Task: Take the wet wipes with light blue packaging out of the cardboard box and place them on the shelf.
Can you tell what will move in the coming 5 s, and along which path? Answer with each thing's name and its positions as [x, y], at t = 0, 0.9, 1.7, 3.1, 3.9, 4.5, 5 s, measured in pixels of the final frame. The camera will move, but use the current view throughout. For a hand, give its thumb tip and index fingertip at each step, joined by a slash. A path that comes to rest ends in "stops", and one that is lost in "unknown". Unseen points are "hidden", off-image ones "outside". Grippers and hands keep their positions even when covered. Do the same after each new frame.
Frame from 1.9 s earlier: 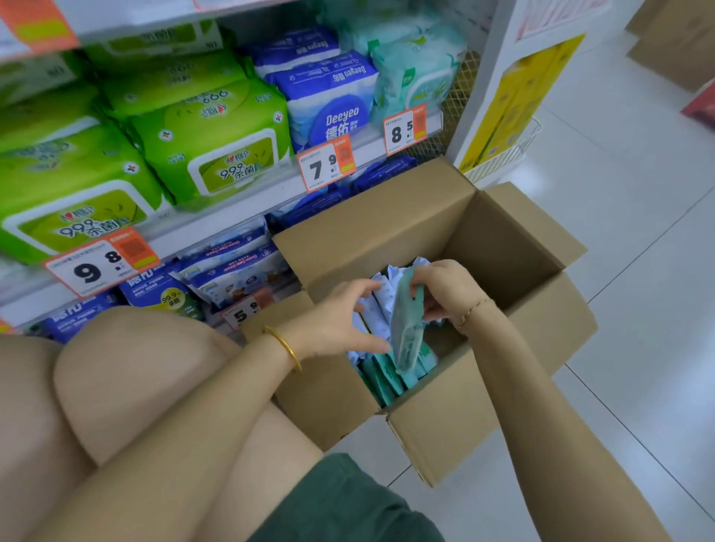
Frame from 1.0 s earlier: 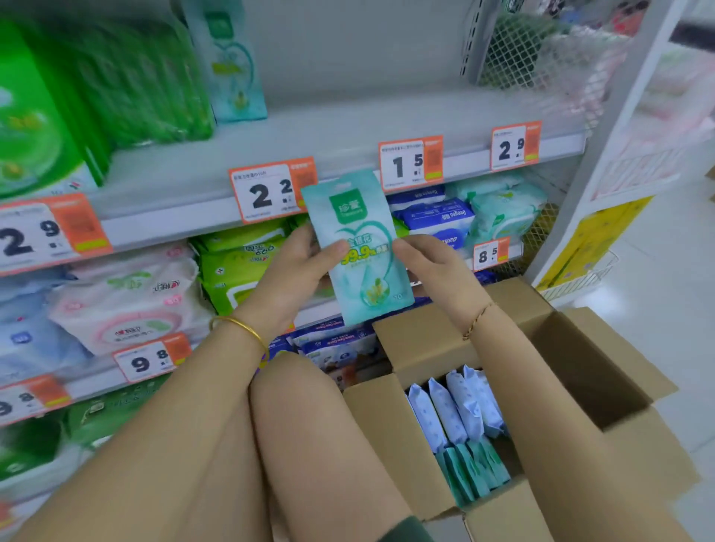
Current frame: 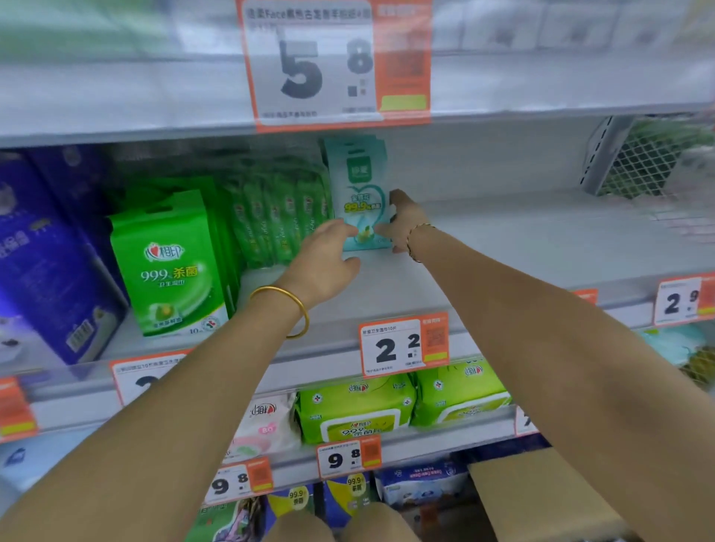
light blue wet wipes pack: hidden hidden hidden [465, 254] [365, 203] [480, 368] [480, 368]
left hand: [355, 255]/[355, 224] [574, 541]/[598, 534] outside [386, 234]/[385, 223] [342, 249]/[352, 233] [548, 519]/[567, 504] outside
right hand: [377, 226]/[385, 209] outside outside [436, 239]/[435, 226] [363, 235]/[389, 212] [609, 532]/[602, 508] outside

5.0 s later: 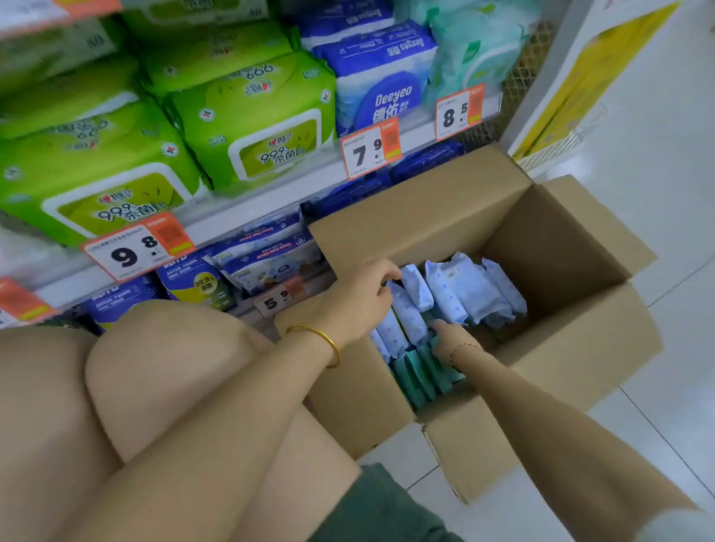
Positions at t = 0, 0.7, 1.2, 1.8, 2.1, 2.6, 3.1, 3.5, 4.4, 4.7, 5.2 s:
light blue wet wipes pack: hidden [431, 278] [271, 153] outside outside outside outside outside outside outside hidden
light blue wet wipes pack: hidden hidden hidden hidden hidden hidden hidden hidden [370, 228] [243, 114] hidden
left hand: [384, 283]/[399, 272] [434, 333]/[423, 259] [205, 119]/[200, 77] unknown
right hand: [440, 345]/[434, 332] [462, 260]/[473, 255] [309, 89]/[298, 93] outside outside outside [312, 36]/[310, 8] [426, 343]/[441, 349] [394, 163]/[389, 186] outside/[356, 56] outside

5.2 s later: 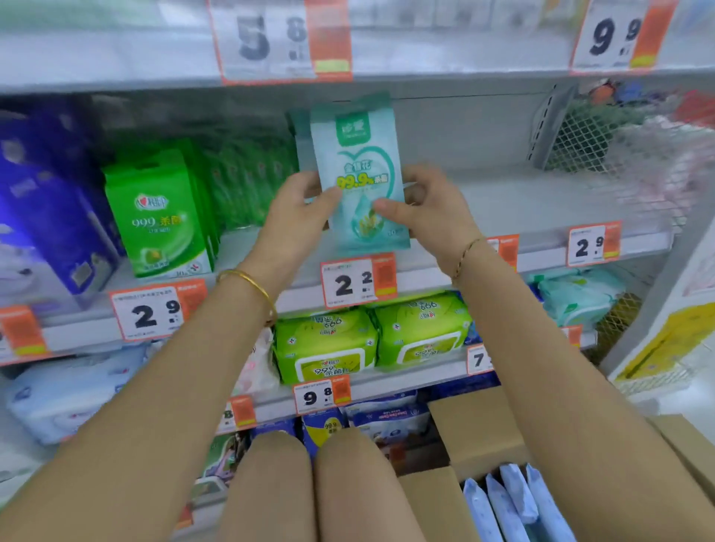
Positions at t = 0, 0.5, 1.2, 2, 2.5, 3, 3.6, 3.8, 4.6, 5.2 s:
light blue wet wipes pack: [360, 177] [329, 182] [333, 190] [333, 190] [333, 190] [333, 190] hidden hidden hidden hidden
light blue wet wipes pack: hidden hidden hidden hidden [532, 504] [456, 360] [344, 165] [338, 180] [329, 195] [329, 195]
left hand: [340, 191]/[343, 180] [312, 221]/[313, 193] [407, 299]/[420, 264] [478, 473]/[492, 463] outside/[537, 479] [451, 366]/[448, 347] [319, 202]/[332, 178] [313, 217]/[322, 182] [329, 220]/[330, 178] [505, 468]/[517, 451]
right hand: [371, 208]/[385, 185] [336, 197]/[352, 184] [462, 296]/[464, 288] outside [567, 473]/[562, 494] [512, 353]/[504, 368] [358, 186]/[369, 177] [346, 202]/[353, 189] [398, 217]/[411, 191] outside

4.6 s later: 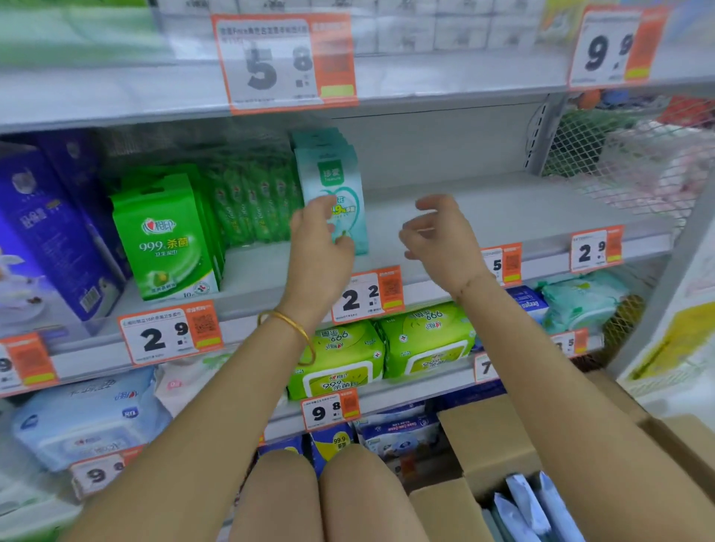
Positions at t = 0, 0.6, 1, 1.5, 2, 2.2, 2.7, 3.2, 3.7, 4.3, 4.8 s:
light blue wet wipes pack: hidden hidden hidden outside [530, 463] [521, 440] [434, 264] [336, 208] stops
left hand: [334, 237]/[334, 196] [521, 479]/[531, 461] [505, 485]/[516, 473] [512, 509]/[529, 487] [540, 488]/[531, 448] [503, 435]/[509, 428] [405, 257]/[416, 258] [317, 236]/[311, 222] [340, 240]/[320, 217] [509, 477]/[512, 454] [507, 477]/[507, 454]
right hand: [402, 231]/[414, 205] outside outside [559, 531]/[574, 541] [549, 424]/[550, 443] [555, 382]/[542, 404] [443, 296]/[449, 259] [346, 237]/[356, 207] [387, 238]/[407, 205] outside outside

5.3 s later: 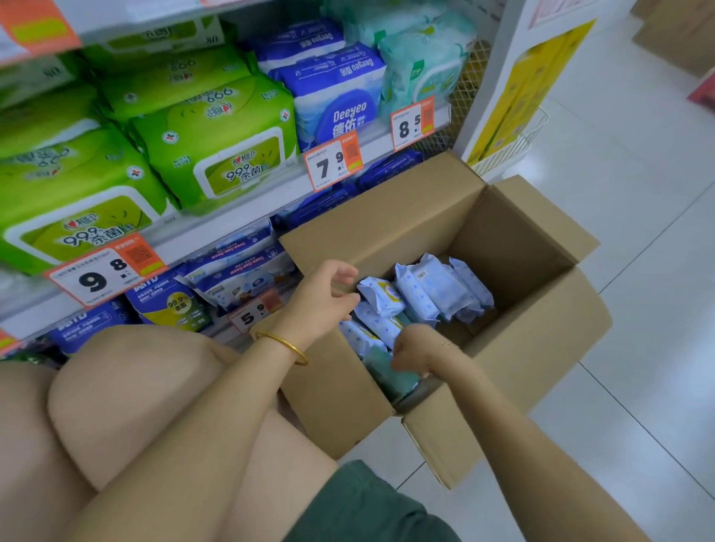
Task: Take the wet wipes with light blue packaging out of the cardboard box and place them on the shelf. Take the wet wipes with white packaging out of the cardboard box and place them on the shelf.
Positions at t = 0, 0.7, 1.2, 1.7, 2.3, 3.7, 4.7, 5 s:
light blue wet wipes pack: [390, 374] [150, 77] outside outside outside stops
white wet wipes pack with yellow label: [381, 295] [381, 295] hidden hidden hidden [374, 291] outside outside
left hand: [355, 293]/[359, 271] [141, 110]/[130, 50] outside outside outside [354, 283]/[356, 271] outside outside
right hand: [402, 359]/[409, 363] outside outside outside outside [391, 300]/[389, 296] outside outside

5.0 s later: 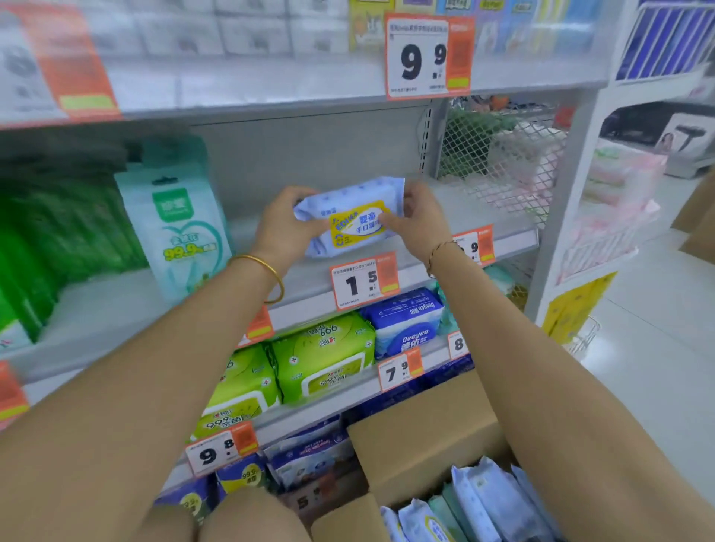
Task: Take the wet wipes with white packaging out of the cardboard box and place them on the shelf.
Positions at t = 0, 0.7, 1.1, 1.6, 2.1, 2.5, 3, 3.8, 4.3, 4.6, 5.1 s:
white wet wipes pack with yellow label: [352, 217] [353, 243] [353, 243] [353, 243] [353, 243] [353, 243] [350, 243] [345, 244] [353, 248] [353, 248] hidden
white wet wipes pack with yellow label: [427, 523] [427, 523] [427, 523] [427, 529] [448, 487] [415, 455] [348, 218] [341, 210] [339, 218] hidden hidden
left hand: [327, 224]/[315, 198] [320, 246]/[310, 206] [411, 449]/[433, 425] [409, 475]/[422, 453] [448, 476]/[426, 464] [412, 432]/[404, 394] [332, 222]/[321, 206] [316, 242]/[331, 223] [373, 352]/[405, 322] [418, 486]/[442, 471] [418, 467]/[435, 458]
right hand: [379, 217]/[392, 199] [398, 239]/[416, 198] [469, 454]/[464, 434] outside/[447, 541] [435, 512]/[464, 471] [432, 393]/[433, 356] [385, 210]/[393, 208] [378, 230]/[389, 197] [457, 321]/[463, 290] [483, 512]/[481, 497] [478, 525]/[483, 506]

